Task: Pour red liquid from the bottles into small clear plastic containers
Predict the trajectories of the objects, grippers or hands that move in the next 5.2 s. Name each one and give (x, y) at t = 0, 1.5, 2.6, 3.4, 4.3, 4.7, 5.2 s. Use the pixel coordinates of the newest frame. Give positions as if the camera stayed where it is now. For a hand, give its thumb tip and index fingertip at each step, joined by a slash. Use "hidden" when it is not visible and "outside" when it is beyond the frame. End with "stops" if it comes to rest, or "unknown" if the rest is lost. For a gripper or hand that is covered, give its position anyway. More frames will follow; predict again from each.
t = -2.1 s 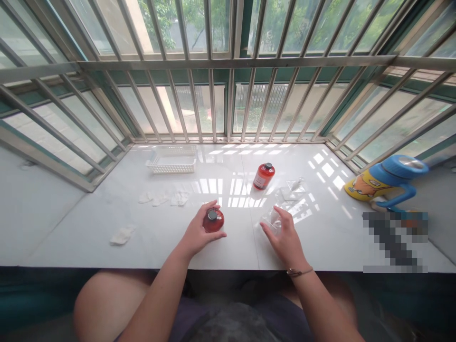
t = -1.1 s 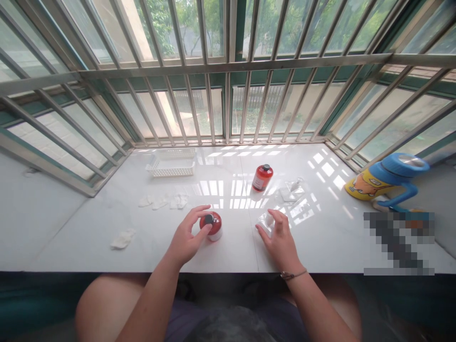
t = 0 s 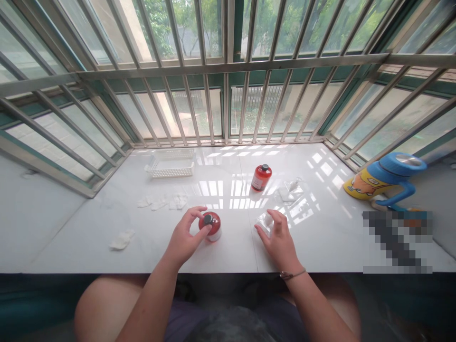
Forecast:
black bottle cap: (207, 219) (146, 230) stops
clear square plastic container: (265, 225) (265, 225) (252, 262) (246, 261) stops
white pump top with tube: (268, 219) (268, 220) hidden (248, 255) stops
left hand: (208, 225)/(206, 216) (147, 226)/(141, 241) (246, 258)/(260, 252) (248, 259)/(250, 246) (235, 256)/(239, 242) (244, 269)/(238, 237) (244, 259)/(242, 241)
right hand: (260, 225)/(268, 210) (259, 226)/(267, 210) (240, 267)/(241, 243) stops

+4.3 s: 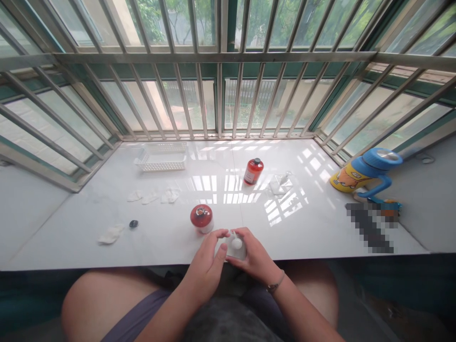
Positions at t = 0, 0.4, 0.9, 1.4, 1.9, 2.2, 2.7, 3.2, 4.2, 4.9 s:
red bottle: (202, 219) (202, 219) (202, 219) (202, 219) (202, 219) (202, 219) (202, 219) (202, 219) (197, 223) (243, 264)
clear square plastic container: (236, 249) (235, 249) (235, 248) (236, 249) (235, 249) (236, 250) (234, 247) (235, 247) (234, 223) (234, 223)
white pump top with tube: (237, 243) (237, 243) (236, 243) (234, 245) (234, 244) (236, 245) (160, 228) hidden hidden hidden
left hand: (226, 246)/(230, 233) (234, 258)/(230, 229) (234, 249)/(233, 232) (227, 250)/(227, 234) (227, 249)/(229, 234) (229, 251)/(234, 238) (168, 233)/(149, 222) (166, 196)/(171, 186) (210, 230)/(196, 212) (251, 289)/(240, 237)
right hand: (229, 258)/(232, 233) (229, 258)/(232, 233) (231, 257)/(232, 233) (230, 258)/(232, 233) (230, 257)/(233, 233) (231, 257)/(232, 233) (230, 257)/(233, 233) (230, 257)/(232, 233) (232, 240)/(241, 215) (227, 288)/(244, 240)

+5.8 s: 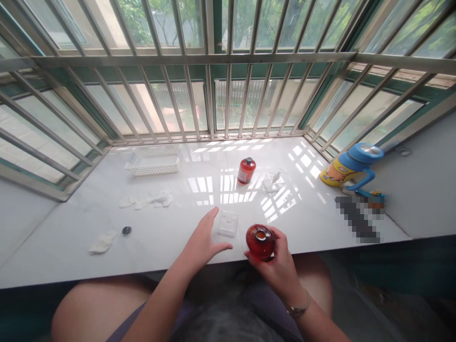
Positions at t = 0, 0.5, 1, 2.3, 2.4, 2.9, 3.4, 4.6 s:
red bottle: (261, 242) (258, 241) (249, 242) (252, 235) (251, 235) (252, 233) (252, 231) (254, 228)
clear square plastic container: (227, 224) (219, 226) (216, 242) (216, 246) stops
left hand: (230, 245)/(219, 209) (226, 237)/(217, 216) (224, 255)/(214, 228) (227, 260)/(215, 231) stops
right hand: (248, 252)/(265, 228) (249, 251)/(258, 227) (251, 248)/(246, 225) (254, 236)/(241, 223) (254, 236)/(240, 222) (253, 235)/(240, 222) (253, 234)/(240, 222) (255, 231)/(242, 220)

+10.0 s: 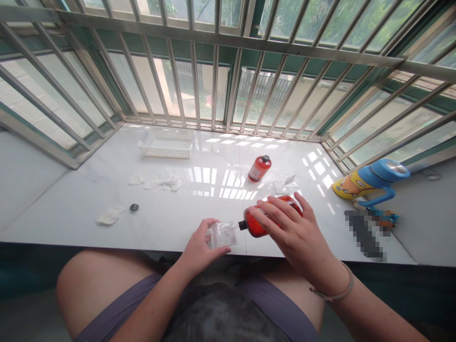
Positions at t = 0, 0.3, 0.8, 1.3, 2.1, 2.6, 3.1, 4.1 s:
clear square plastic container: (223, 235) (223, 235) (223, 235) (224, 235) (225, 236) (227, 236) (228, 235) (233, 233)
left hand: (229, 248)/(219, 225) (229, 248)/(219, 225) (229, 249)/(219, 224) (230, 249)/(220, 224) (231, 249)/(221, 224) (233, 250)/(222, 224) (233, 250)/(223, 224) (239, 249)/(227, 222)

